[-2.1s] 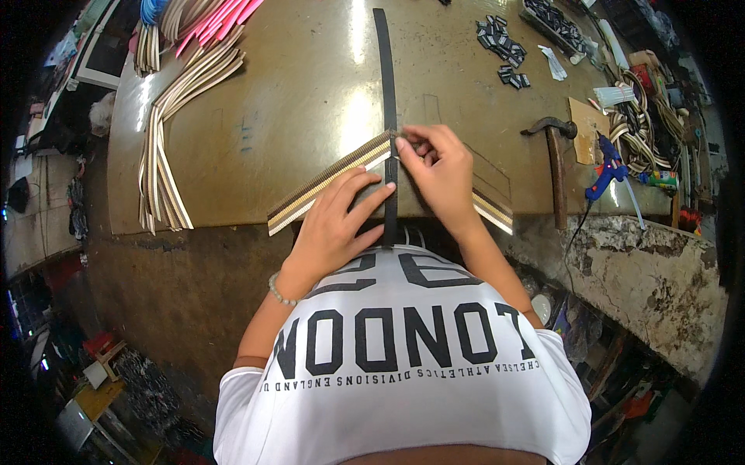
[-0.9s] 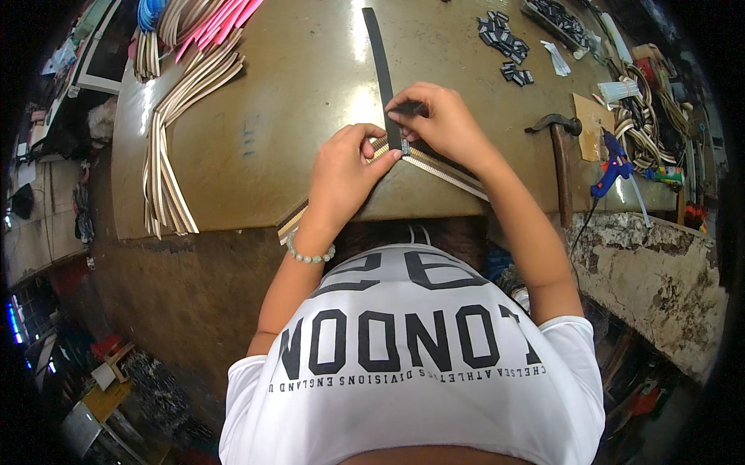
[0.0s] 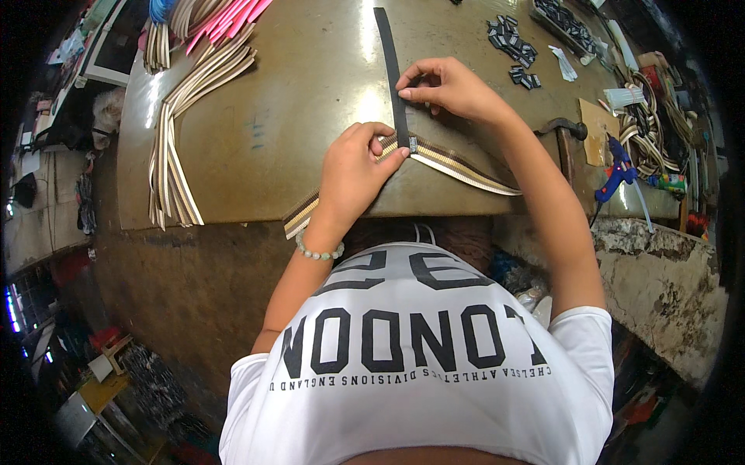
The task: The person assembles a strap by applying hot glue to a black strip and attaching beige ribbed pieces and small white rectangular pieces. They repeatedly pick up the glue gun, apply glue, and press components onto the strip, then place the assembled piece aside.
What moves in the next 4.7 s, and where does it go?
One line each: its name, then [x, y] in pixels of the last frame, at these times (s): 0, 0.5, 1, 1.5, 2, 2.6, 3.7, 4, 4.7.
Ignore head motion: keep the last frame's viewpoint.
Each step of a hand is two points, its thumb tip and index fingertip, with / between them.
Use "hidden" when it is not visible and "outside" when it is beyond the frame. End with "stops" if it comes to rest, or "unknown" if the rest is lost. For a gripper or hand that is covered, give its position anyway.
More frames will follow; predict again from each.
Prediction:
black fabric strip: [398, 105] [396, 106] [394, 103] [389, 99] [389, 99] [416, 74] [417, 145] [415, 153] [416, 151]
V-shaped beige ribbed strap: [405, 146] [407, 145] [405, 142] [400, 144] [390, 142] [396, 108] [406, 133] stops
claw hammer with wooden handle: [566, 156] [566, 156] [566, 156] [528, 142] [437, 148] [566, 145] stops
left hand: [402, 155]/[388, 137] [402, 153]/[400, 129] [403, 151]/[401, 124] [368, 162]/[371, 140] [382, 161]/[375, 142] [405, 120]/[421, 132] [396, 133]/[396, 123] [398, 139]/[411, 119] [394, 150]/[393, 138]
right hand: [401, 99]/[395, 89] [403, 79]/[398, 61] [443, 165]/[425, 142] [514, 164]/[513, 173] [441, 172]/[456, 172] [411, 112]/[399, 116] [422, 147]/[417, 133] [435, 170]/[417, 159] [609, 145]/[614, 152]

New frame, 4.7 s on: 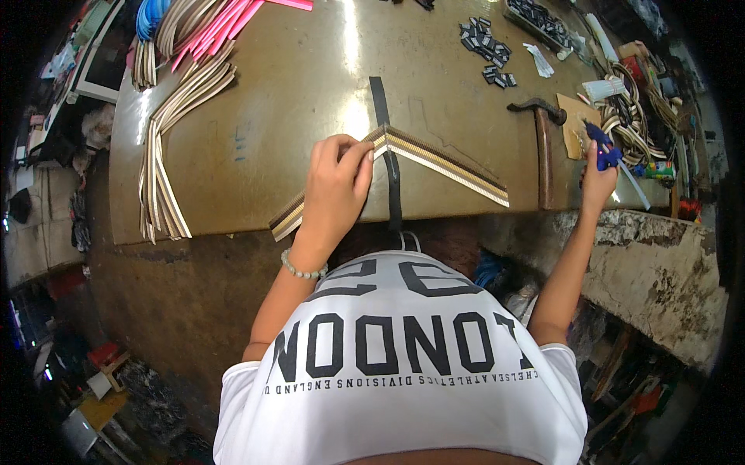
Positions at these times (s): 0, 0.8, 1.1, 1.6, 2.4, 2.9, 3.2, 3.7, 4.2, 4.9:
V-shaped beige ribbed strap: [385, 138] [391, 125] stops
blue hot glue gun: [603, 149] [448, 127] [477, 142] [599, 161] stops
small black-and-white label: hidden hidden hidden hidden [552, 57] [397, 157] [386, 178] [359, 175] [385, 172] [390, 174]
small white backing paper: hidden hidden hidden hidden hidden hidden [286, 194] [216, 164] stops
left hand: [369, 157]/[368, 145] [371, 144]/[373, 132] [370, 145]/[372, 132] [382, 248]/[390, 219] outside/[317, 464] [382, 149]/[374, 150] [285, 202]/[277, 194] [316, 149]/[360, 156] [370, 170]/[367, 171] [380, 174]/[378, 170]
right hand: [590, 138]/[597, 144] [435, 139]/[458, 114] [479, 157]/[487, 142] [581, 129]/[579, 142] [558, 51]/[548, 52] [407, 158]/[396, 150] [401, 175]/[386, 168] [388, 170]/[380, 161] [396, 165]/[383, 157] [400, 176]/[392, 169]

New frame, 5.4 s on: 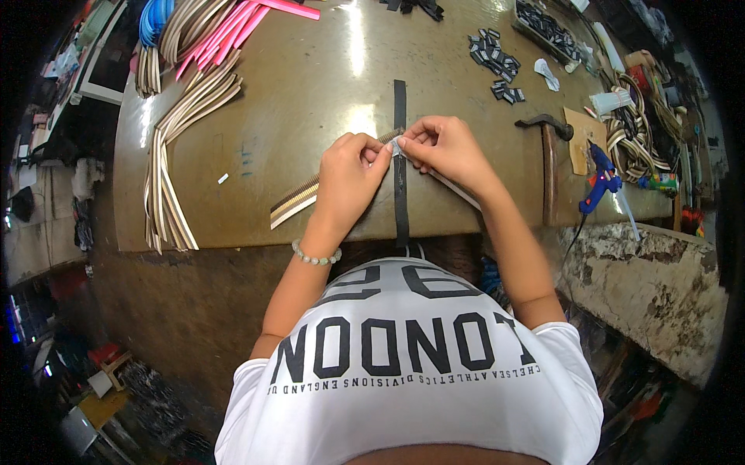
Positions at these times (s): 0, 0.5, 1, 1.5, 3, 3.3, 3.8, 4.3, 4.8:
black fabric strip: [400, 166] [400, 166] [413, 162] [414, 144] [404, 94] [403, 45] hidden hidden hidden
V-shaped beige ribbed strap: [398, 137] [398, 140] [396, 144] [399, 147] [404, 155] [375, 59] hidden hidden hidden
claw hammer with wooden handle: [549, 157] [549, 157] [549, 157] [549, 157] [518, 153] [559, 158] [552, 158] [550, 156] [554, 166]
small black-and-white label: [396, 145] [394, 144] [395, 145] [389, 146] [393, 151] [364, 62] hidden hidden hidden
black fabric strip: hidden hidden hidden hidden hidden hidden hidden outside [402, 98]
left hand: [389, 148]/[378, 148] [385, 150]/[376, 147] [386, 149]/[383, 143] [398, 149]/[389, 137] [395, 157]/[385, 141] [354, 63]/[351, 53] outside outside [360, 177]/[363, 181]
right hand: [398, 143]/[406, 146] [404, 140]/[420, 135] [415, 140]/[408, 127] [412, 122]/[405, 118] [522, 165]/[525, 166] [554, 171]/[565, 178] [549, 171]/[563, 176] [544, 169]/[557, 173] [372, 142]/[359, 141]

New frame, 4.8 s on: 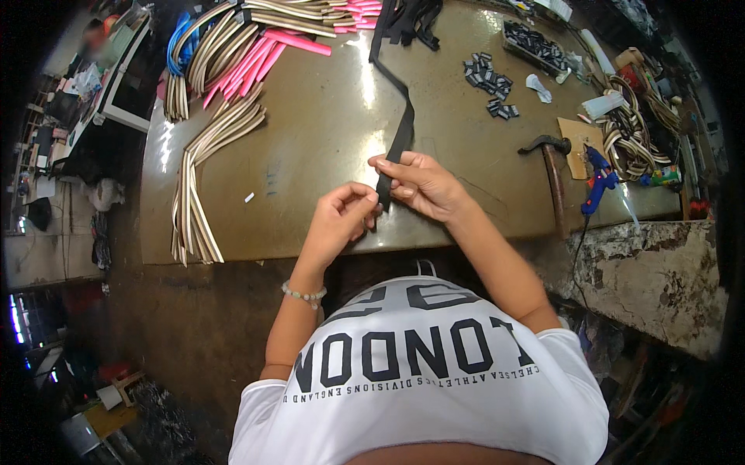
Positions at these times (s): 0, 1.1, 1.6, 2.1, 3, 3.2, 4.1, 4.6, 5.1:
blue hot glue gun: [601, 177] [601, 177] [606, 165] [447, 150] [572, 116] [598, 158] [591, 169] stops
black fabric strip: [406, 122] [392, 154] [394, 158] [393, 153] [391, 144] stops
V-shaped beige ribbed strap: hidden hidden hidden hidden hidden hidden [415, 100] [396, 156] [393, 157]
left hand: [373, 194]/[376, 198] [398, 238]/[397, 202] [399, 237]/[399, 201] unknown
right hand: [382, 162]/[371, 163] [424, 127]/[431, 105] [595, 160]/[602, 168] [447, 164]/[457, 141] [565, 125]/[569, 127] [597, 158]/[597, 174] [440, 137]/[442, 75] [411, 162]/[411, 146] [408, 167]/[402, 155]

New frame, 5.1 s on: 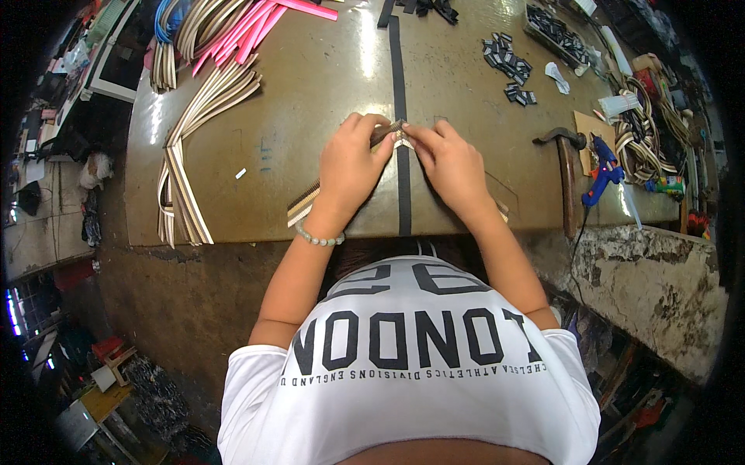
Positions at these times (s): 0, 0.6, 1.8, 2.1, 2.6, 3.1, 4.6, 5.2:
blue hot glue gun: [605, 170] [607, 162] [458, 156] [610, 154] [610, 184] stops
black fabric strip: [400, 114] [400, 114] [400, 114] [400, 114] [400, 114] [400, 114] [400, 114] [402, 134]
V-shaped beige ribbed strap: [400, 134] [402, 133] [404, 135] [400, 135] [399, 139] [399, 139] [402, 153] [399, 153]
small black-and-white label: hidden hidden hidden hidden hidden [535, 94] [398, 158] [397, 157]
left hand: [392, 137]/[386, 127] [394, 137]/[393, 126] [389, 138]/[387, 131] [387, 138]/[383, 125] [350, 249]/[355, 244] [312, 241]/[311, 244] [389, 158]/[376, 156] [394, 158]/[391, 151]
right hand: [416, 146]/[410, 132] [603, 156]/[610, 164] [448, 171]/[471, 151] [602, 150]/[600, 156] [542, 102]/[546, 102] [540, 93]/[538, 85] [428, 179]/[428, 169] [421, 169]/[413, 157]

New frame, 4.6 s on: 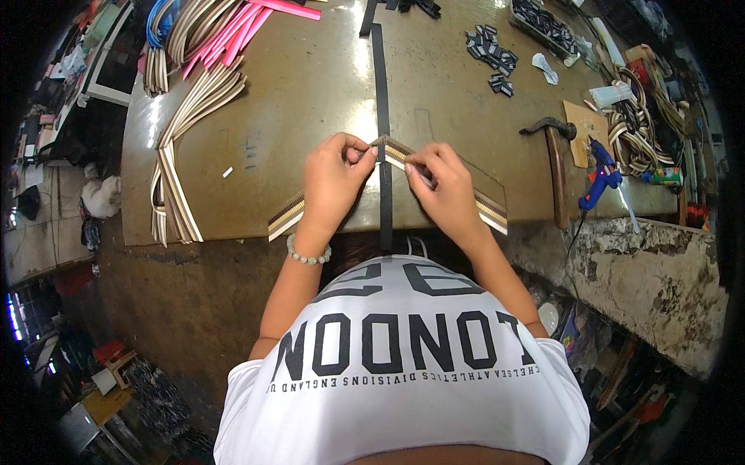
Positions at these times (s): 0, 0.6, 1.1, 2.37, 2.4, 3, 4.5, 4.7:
claw hammer with wooden handle: [555, 160] [555, 160] [555, 160] [526, 138] [495, 146] [511, 144] [540, 145] [540, 145]
black fabric strip: [383, 128] [382, 127] [384, 114] [387, 107] [387, 107] [387, 107] [385, 165] [398, 167]
left hand: [372, 153]/[360, 151] [377, 152]/[374, 146] [379, 157]/[376, 151] [356, 163]/[356, 149] [356, 163]/[355, 148] [374, 169]/[360, 157] [379, 151]/[375, 143] [382, 152]/[384, 139]
right hand: [412, 173]/[411, 163] [404, 162]/[395, 151] [391, 136]/[391, 131] [506, 161]/[512, 170] [480, 166]/[487, 173] [511, 169]/[525, 161] [396, 149]/[390, 138] [408, 170]/[402, 161]

